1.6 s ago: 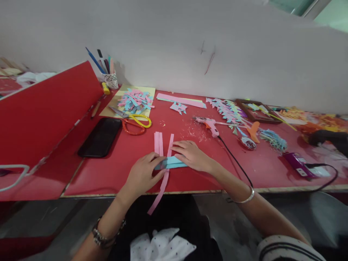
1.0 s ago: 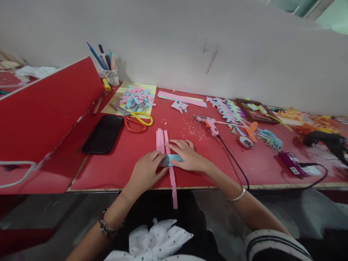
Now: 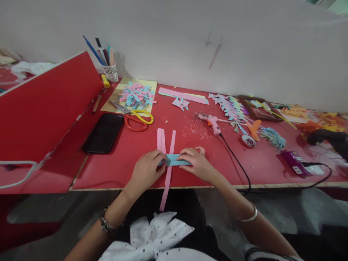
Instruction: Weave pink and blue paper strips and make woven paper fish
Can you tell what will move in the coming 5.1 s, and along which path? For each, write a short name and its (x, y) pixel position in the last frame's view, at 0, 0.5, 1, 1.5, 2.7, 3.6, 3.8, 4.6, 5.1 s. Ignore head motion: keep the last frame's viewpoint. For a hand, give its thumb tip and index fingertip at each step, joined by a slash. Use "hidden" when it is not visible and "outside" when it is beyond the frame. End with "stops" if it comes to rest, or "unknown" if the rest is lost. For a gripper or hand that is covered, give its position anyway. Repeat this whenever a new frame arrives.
left hand: (162, 163)/(165, 161) (167, 166)/(164, 163) (162, 158)/(162, 161) (158, 158)/(161, 159) (162, 156)/(157, 160) (164, 158)/(159, 159) (164, 158)/(159, 159) (161, 155)/(158, 159) (162, 154)/(157, 159)
right hand: (179, 165)/(176, 163) (178, 158)/(177, 161) (181, 152)/(175, 147) (186, 152)/(181, 158) (181, 149)/(179, 152) (178, 155)/(177, 158) (177, 154)/(178, 156) (176, 145)/(171, 149) (173, 151)/(166, 148)

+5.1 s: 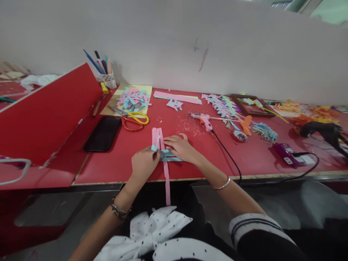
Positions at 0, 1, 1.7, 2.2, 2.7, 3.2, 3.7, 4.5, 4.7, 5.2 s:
long pink paper strip: (166, 165) (165, 166) (165, 169) (166, 153) (165, 151) (164, 148) (164, 147) (164, 147) (163, 145) (163, 143)
right hand: (167, 148)/(161, 146) (169, 179)/(163, 160) (167, 184)/(163, 184) (164, 151)/(166, 155) (165, 158)/(165, 158) (165, 165)/(164, 161) (167, 164)/(163, 159) (165, 162)/(165, 158) (163, 162)/(163, 157) (161, 162)/(161, 155)

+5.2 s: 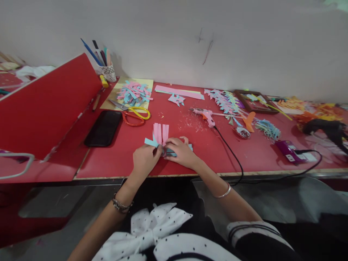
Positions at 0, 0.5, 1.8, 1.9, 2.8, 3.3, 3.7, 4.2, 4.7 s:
left hand: (159, 146)/(154, 154) (159, 146)/(159, 152) (157, 162)/(164, 154) (155, 156)/(160, 148) (158, 153)/(160, 148) (156, 155)/(162, 153) (157, 155)/(161, 153) stops
right hand: (163, 158)/(163, 151) (165, 157)/(164, 150) (169, 153)/(166, 151) (169, 154)/(166, 151) (166, 157)/(165, 152) stops

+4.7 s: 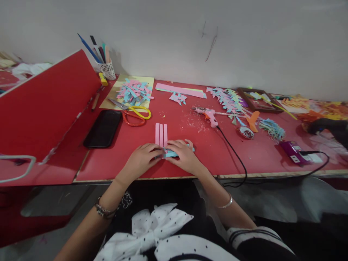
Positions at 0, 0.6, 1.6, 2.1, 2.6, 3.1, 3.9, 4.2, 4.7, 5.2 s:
right hand: (165, 157)/(163, 150) (168, 154)/(163, 147) (164, 135)/(155, 131) (161, 137)/(153, 128) (172, 157)/(172, 154) (184, 154)/(184, 157) (168, 165)/(167, 150) (167, 167)/(167, 150) (164, 157)/(164, 146) (179, 160)/(174, 156)

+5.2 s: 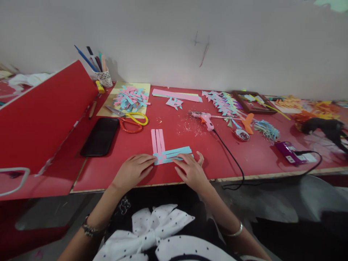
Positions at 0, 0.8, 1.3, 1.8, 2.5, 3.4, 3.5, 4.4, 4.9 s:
pink hot glue gun: (205, 118) (205, 118) (205, 118) (205, 118) (205, 118) (205, 118) (205, 118) (207, 117) (197, 142)
left hand: (151, 165)/(157, 161) (150, 166)/(156, 162) (150, 166)/(157, 162) (153, 165)/(155, 156) (155, 162)/(158, 154) (163, 165)/(161, 162) (165, 164)/(161, 162) (157, 159)/(155, 164) (155, 158)/(153, 160)
right hand: (177, 165)/(171, 161) (172, 167)/(172, 155) (171, 165)/(171, 151) (169, 164)/(169, 149) (170, 162)/(167, 151) (179, 160)/(180, 161) (180, 158)/(180, 159) (209, 123)/(208, 121) (194, 152)/(200, 142)

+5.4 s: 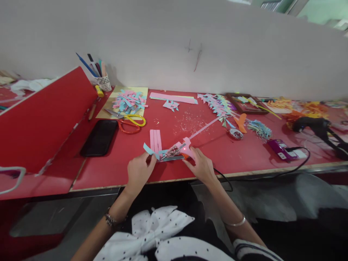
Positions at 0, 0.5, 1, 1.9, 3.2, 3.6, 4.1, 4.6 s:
pink hot glue gun: (183, 149) (183, 149) (189, 149) (204, 149) (202, 133) stops
right hand: (184, 159)/(187, 149) (186, 158)/(187, 148) (193, 157)/(193, 149) (209, 157)/(207, 150) (200, 135)/(202, 132) (175, 146)/(171, 144) (186, 154)/(183, 152) (189, 156)/(186, 151)

